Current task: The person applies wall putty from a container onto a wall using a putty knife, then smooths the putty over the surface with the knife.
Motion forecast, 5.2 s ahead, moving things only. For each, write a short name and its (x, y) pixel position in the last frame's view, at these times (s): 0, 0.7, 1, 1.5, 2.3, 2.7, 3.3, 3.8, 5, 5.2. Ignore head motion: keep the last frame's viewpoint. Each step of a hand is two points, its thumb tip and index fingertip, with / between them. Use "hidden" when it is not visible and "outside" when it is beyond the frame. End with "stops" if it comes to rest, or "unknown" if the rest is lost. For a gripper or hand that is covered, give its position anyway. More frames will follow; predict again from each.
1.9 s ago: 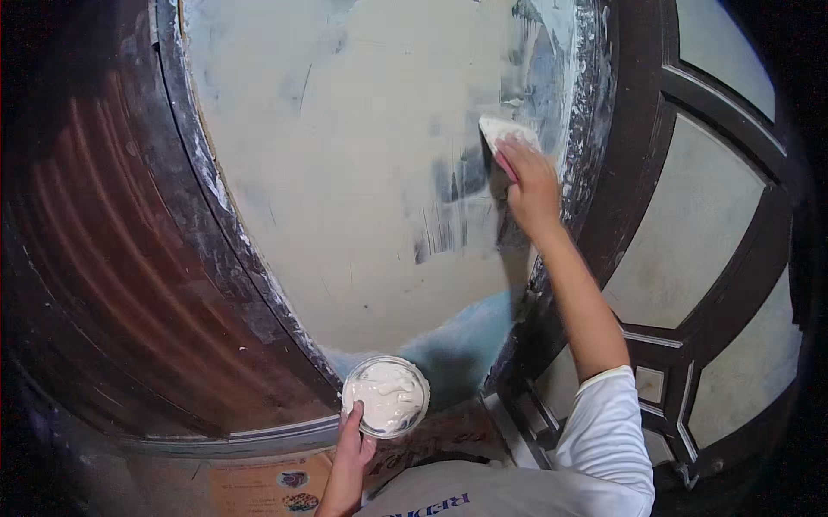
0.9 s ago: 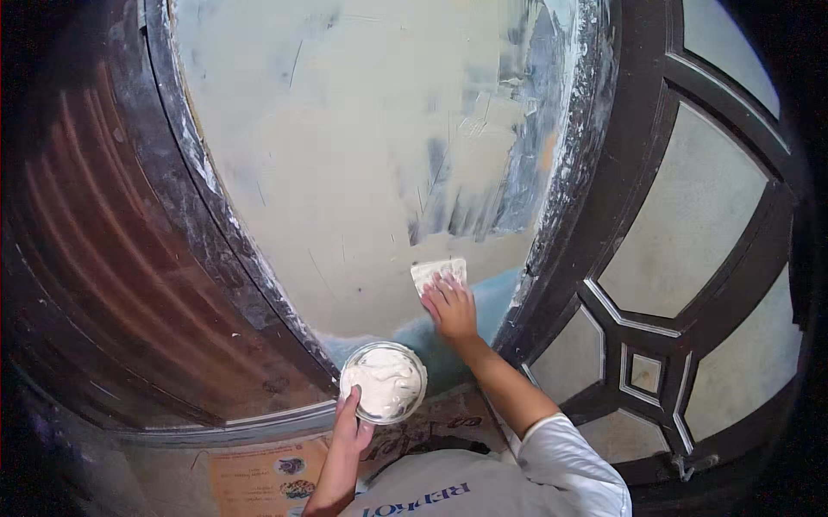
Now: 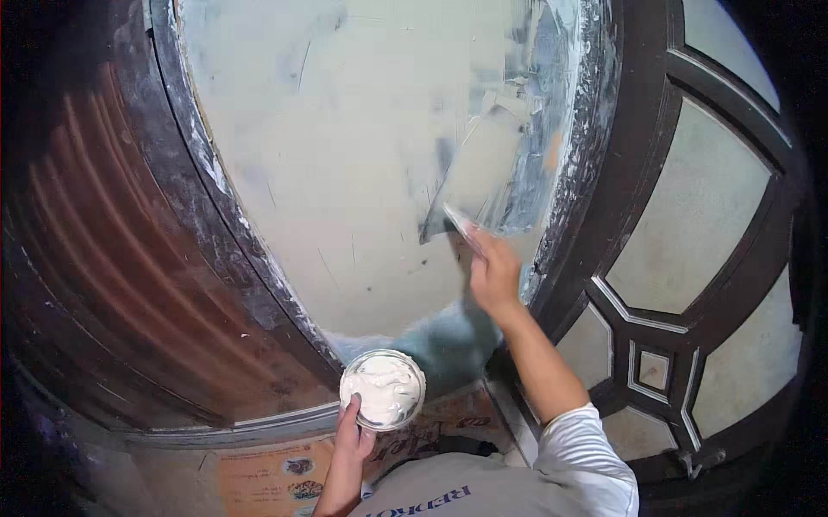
round tub of white putty: (382, 389) (387, 385) (381, 386) (388, 378) (397, 368) (399, 369) (392, 372) (400, 371) (399, 378) (390, 383)
pink putty knife: (463, 227) (475, 265) (445, 264) (491, 190) (513, 190) (495, 224) (436, 217) (457, 262) (449, 193) (451, 293)
left hand: (353, 397)/(359, 384) (358, 392)/(363, 378) (350, 391)/(360, 379) (359, 388)/(366, 375) (368, 378)/(375, 367) (371, 378)/(376, 367) (364, 381)/(369, 371) (371, 380)/(376, 369) (370, 386)/(375, 374) (360, 390)/(368, 378)
right hand: (470, 255)/(464, 229) (479, 289)/(474, 274) (462, 266)/(463, 254) (505, 187)/(512, 180) (514, 190)/(528, 182) (499, 223)/(512, 216) (448, 221)/(460, 207) (469, 256)/(480, 245) (448, 231)/(437, 208) (445, 312)/(443, 300)

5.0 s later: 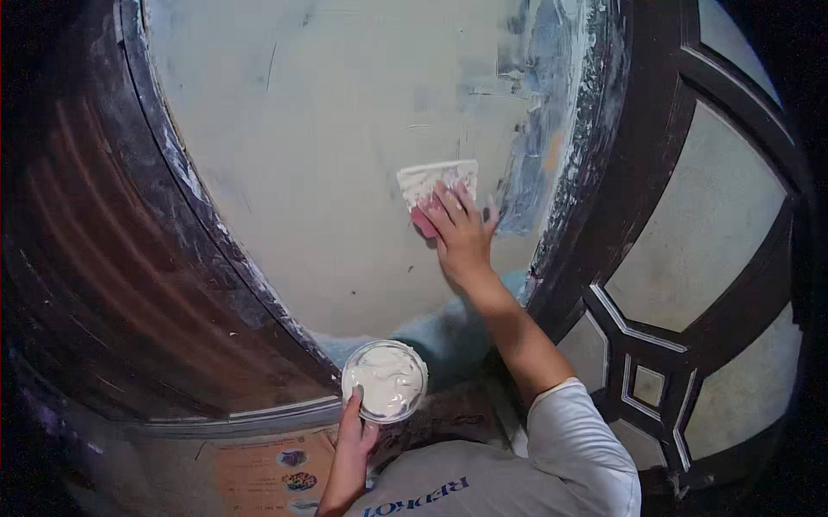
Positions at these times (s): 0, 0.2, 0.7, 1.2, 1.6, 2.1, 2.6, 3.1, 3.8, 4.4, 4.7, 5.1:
round tub of white putty: (384, 381) (375, 386) (374, 394) (383, 392) (426, 374) (451, 377) (453, 375) (451, 378) (480, 390) (439, 386) (404, 385) (371, 381)
pink putty knife: (437, 194) (441, 296) (494, 165) (461, 328) (488, 319) (491, 340) (507, 329) (518, 348) (512, 350) (489, 301) (484, 200) (490, 223)
left hand: (355, 389)/(361, 376) (345, 392)/(355, 379) (346, 397)/(354, 382) (355, 399)/(361, 385) (399, 381)/(403, 372) (422, 387)/(431, 374) (430, 390)/(428, 378) (447, 399)/(409, 387) (463, 399)/(441, 386) (416, 395)/(412, 385) (379, 396)/(379, 384) (346, 389)/(350, 378)
right hand: (436, 234)/(424, 211) (434, 314)/(432, 302) (501, 217)/(487, 183) (466, 334)/(462, 323) (509, 319)/(498, 308) (510, 350)/(498, 338) (523, 333)/(514, 324) (531, 339)/(523, 324) (524, 341)/(516, 329) (508, 303)/(498, 285) (495, 232)/(484, 206) (482, 249)/(474, 223)

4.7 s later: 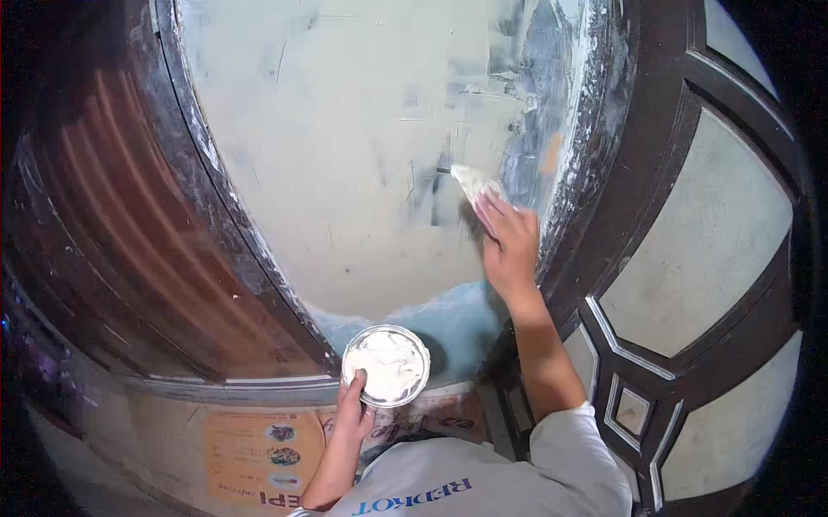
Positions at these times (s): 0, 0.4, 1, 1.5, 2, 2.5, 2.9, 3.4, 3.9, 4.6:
round tub of white putty: (386, 366) (357, 358) (351, 351) (345, 356) (344, 357) (337, 359) (341, 367) (335, 375) (351, 356) (386, 352)
pink putty knife: (480, 195) (490, 220) (450, 272) (467, 267) (476, 217) (486, 236) (429, 314) (435, 290) (439, 326) (445, 351)
left hand: (359, 372)/(362, 361) (331, 361)/(338, 351) (323, 350)/(334, 339) (318, 355)/(328, 346) (317, 356)/(326, 347) (311, 359)/(321, 349) (312, 364)/(326, 359) (307, 373)/(321, 365) (323, 359)/(330, 350) (370, 364)/(352, 343)
right hand: (489, 228)/(478, 200) (480, 245)/(474, 218) (445, 290)/(440, 272) (458, 283)/(456, 265) (463, 247)/(458, 220) (470, 267)/(470, 242) (431, 329)/(427, 312) (422, 307)/(422, 290) (447, 320)/(449, 314) (450, 334)/(452, 312)

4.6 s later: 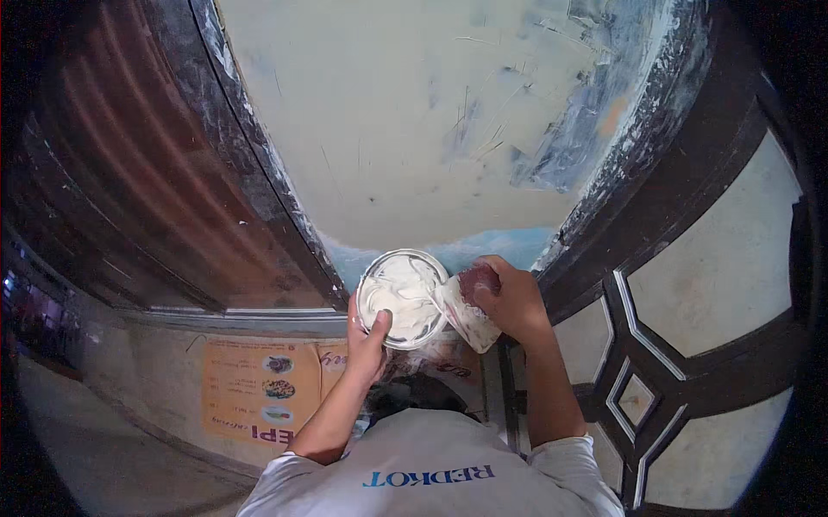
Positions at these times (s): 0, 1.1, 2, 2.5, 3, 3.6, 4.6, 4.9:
round tub of white putty: (404, 299) (432, 300) (387, 283) (367, 279) (360, 278) (384, 280) stops
pink putty knife: (470, 305) (507, 301) (455, 309) (534, 207) (582, 152) (583, 147) (578, 143) (543, 193)
left hand: (386, 311)/(366, 285) (419, 318)/(390, 298) (353, 292)/(366, 280) (336, 286)/(350, 273) (326, 284)/(340, 273) (350, 286)/(362, 275) stops
right hand: (479, 287)/(482, 263) (515, 286)/(510, 266) (469, 291)/(456, 290) (543, 223)/(545, 208) (563, 182)/(566, 154) (568, 174)/(568, 148) (564, 175)/(563, 147) (527, 208)/(525, 188)

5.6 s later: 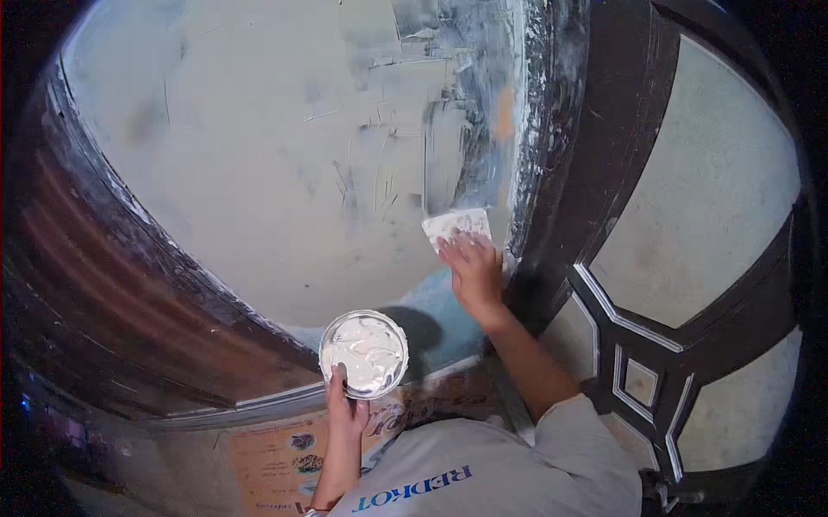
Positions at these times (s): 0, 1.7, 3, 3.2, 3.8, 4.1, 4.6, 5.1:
round tub of white putty: (364, 354) (322, 377) (270, 366) (278, 372) (279, 377) (284, 375) (288, 375) (293, 374)
pink putty knife: (458, 234) (477, 226) (325, 301) (397, 223) (352, 307) (394, 152) (433, 247) (424, 303)
left hand: (332, 367)/(342, 353) (294, 390)/(307, 376) (241, 378)/(259, 363) (250, 387)/(265, 369) (254, 388)/(271, 372) (257, 386)/(274, 372) (261, 383)/(277, 369) (265, 383)/(281, 369)
right hand: (451, 255)/(442, 239) (471, 249)/(481, 227) (340, 326)/(328, 308) (393, 258)/(389, 228) (369, 322)/(357, 311) (410, 206)/(386, 175) (442, 278)/(428, 259) (433, 313)/(425, 298)

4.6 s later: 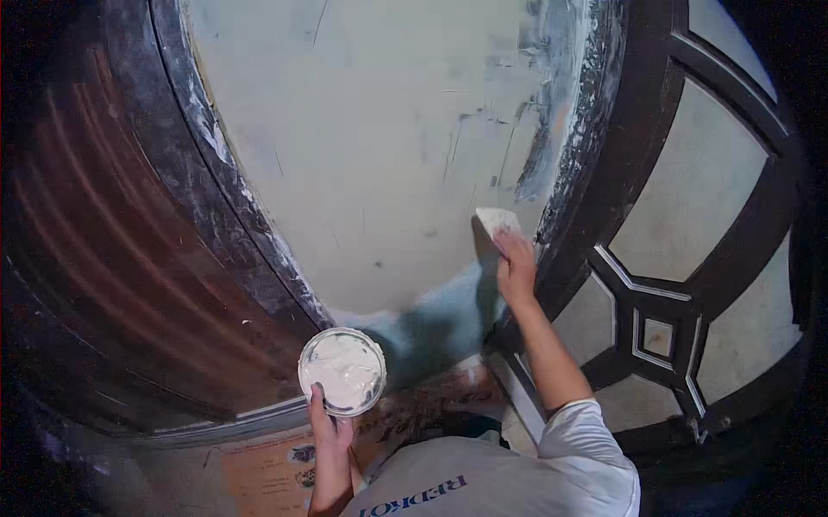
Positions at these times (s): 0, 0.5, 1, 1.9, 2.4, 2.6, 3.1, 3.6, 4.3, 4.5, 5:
round tub of white putty: (342, 372) (346, 372) (350, 372) (389, 360) (408, 352) (407, 352) (408, 351) (400, 354) (391, 359) (387, 360) (380, 358)
pink putty knife: (498, 227) (475, 286) (524, 131) (515, 237) (525, 175) (515, 253) (490, 207) (518, 154) (476, 192) (459, 141) (452, 284)
left hand: (312, 385)/(325, 368) (315, 385)/(328, 368) (319, 386)/(332, 370) (359, 373)/(370, 357) (379, 363)/(385, 351) (378, 365)/(386, 352) (379, 363)/(388, 350) (373, 364)/(382, 350) (363, 371)/(372, 358) (357, 371)/(367, 358) (348, 369)/(356, 356)
right hand: (506, 256)/(495, 238) (484, 296)/(476, 281) (531, 158)/(522, 135) (516, 252)/(507, 236) (521, 202)/(515, 182) (516, 263)/(510, 249) (488, 238)/(479, 220) (527, 196)/(521, 170) (489, 228)/(477, 202) (463, 186)/(448, 159) (458, 297)/(454, 285)

